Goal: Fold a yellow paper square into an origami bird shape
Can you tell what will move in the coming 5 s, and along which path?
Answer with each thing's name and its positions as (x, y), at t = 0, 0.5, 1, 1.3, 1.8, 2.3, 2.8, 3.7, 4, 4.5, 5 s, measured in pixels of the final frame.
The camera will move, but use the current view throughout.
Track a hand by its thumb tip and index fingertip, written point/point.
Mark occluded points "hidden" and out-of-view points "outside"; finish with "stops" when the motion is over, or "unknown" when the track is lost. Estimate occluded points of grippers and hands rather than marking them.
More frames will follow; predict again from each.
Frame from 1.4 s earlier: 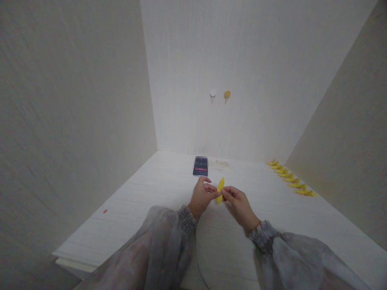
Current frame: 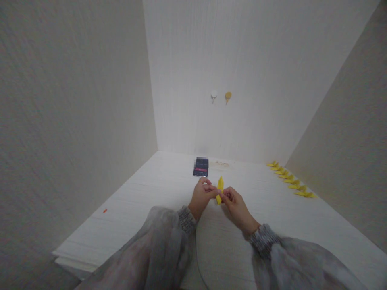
left hand: (220, 191)/(210, 184) (221, 192)/(208, 184) (217, 189)/(207, 184) (217, 189)/(206, 184) (216, 188)/(203, 182) (222, 195)/(217, 188) (222, 196)/(220, 192) stops
right hand: (220, 192)/(222, 197) (216, 197)/(216, 204) (215, 198)/(215, 207) (214, 199)/(217, 209) (214, 200)/(215, 206) (223, 193)/(223, 194) (223, 192)/(223, 195) (226, 192)/(223, 192) (227, 194)/(223, 193) (225, 192)/(223, 192) (225, 191)/(223, 192)

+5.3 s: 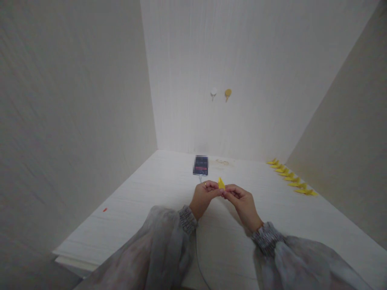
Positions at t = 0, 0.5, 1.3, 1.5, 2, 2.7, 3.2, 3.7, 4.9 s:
left hand: (224, 190)/(221, 188) (223, 189)/(220, 189) (222, 189)/(221, 187) (222, 191)/(220, 187) (222, 188)/(220, 187) (223, 190)/(213, 184) (224, 191)/(215, 180) (222, 187)/(215, 179) (215, 181)/(221, 186)
right hand: (225, 192)/(224, 192) (225, 191)/(227, 189) (227, 190)/(229, 187) (227, 189)/(229, 186) (227, 189)/(227, 187) (228, 188)/(233, 185) (223, 191)/(229, 190) stops

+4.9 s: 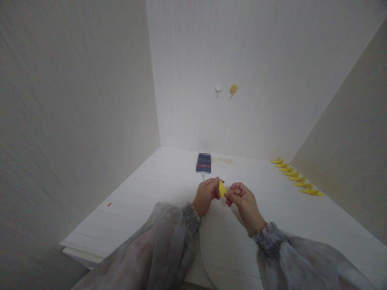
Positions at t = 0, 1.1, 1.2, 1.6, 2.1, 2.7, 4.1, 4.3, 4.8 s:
left hand: (219, 179)/(225, 184) (221, 182)/(224, 187) (220, 180)/(224, 187) (223, 184)/(222, 191) (220, 179)/(221, 187) (220, 181)/(221, 188) (228, 191)/(227, 185) stops
right hand: (226, 194)/(232, 189) (226, 197)/(232, 191) (226, 196)/(232, 190) (226, 196)/(232, 190) (221, 197)/(225, 190) (224, 194)/(224, 188) stops

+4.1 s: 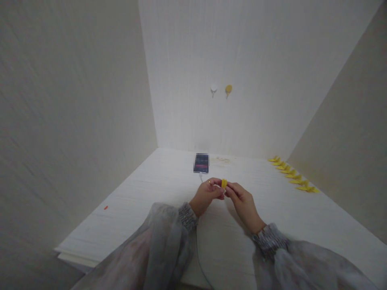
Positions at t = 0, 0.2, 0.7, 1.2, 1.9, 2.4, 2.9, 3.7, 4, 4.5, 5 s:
right hand: (227, 188)/(222, 185) (227, 189)/(220, 186) (228, 189)/(221, 185) (228, 190)/(224, 188) (226, 193)/(221, 191) stops

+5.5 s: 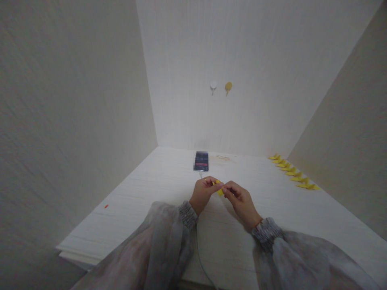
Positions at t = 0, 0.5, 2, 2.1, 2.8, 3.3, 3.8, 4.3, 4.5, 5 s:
yellow folded origami paper: (220, 189) (218, 190) (227, 186) (228, 187) (223, 185) (224, 189) (224, 193) (224, 192) (222, 187) (221, 185)
left hand: (223, 184)/(221, 186) (220, 180)/(219, 186) (226, 189)/(228, 186) (226, 190)/(228, 188) (223, 187)/(223, 186) (226, 190)/(225, 189) (225, 195)/(224, 193) (226, 194)/(227, 195) (224, 188)/(224, 190) (224, 186)/(225, 187)

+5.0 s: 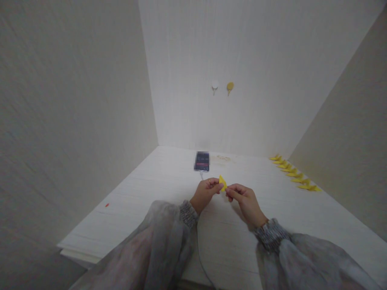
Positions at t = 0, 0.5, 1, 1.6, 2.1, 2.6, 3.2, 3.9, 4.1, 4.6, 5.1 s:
left hand: (225, 186)/(226, 187) (226, 190)/(227, 188) (225, 186)/(224, 190) (221, 180)/(220, 191) (220, 179)/(222, 187) (222, 181)/(218, 178) (224, 187)/(218, 180) (224, 187)/(220, 181) (224, 188)/(221, 180) (225, 189)/(222, 180) (225, 189)/(224, 185)
right hand: (227, 189)/(226, 193) (227, 188)/(225, 192) (223, 190)/(225, 196) (222, 191)/(225, 197) (222, 191)/(226, 198) (228, 186)/(228, 193) (229, 186)/(229, 179) (229, 187)/(229, 181) (229, 187)/(229, 182) (229, 187)/(228, 184) (229, 188)/(229, 186)

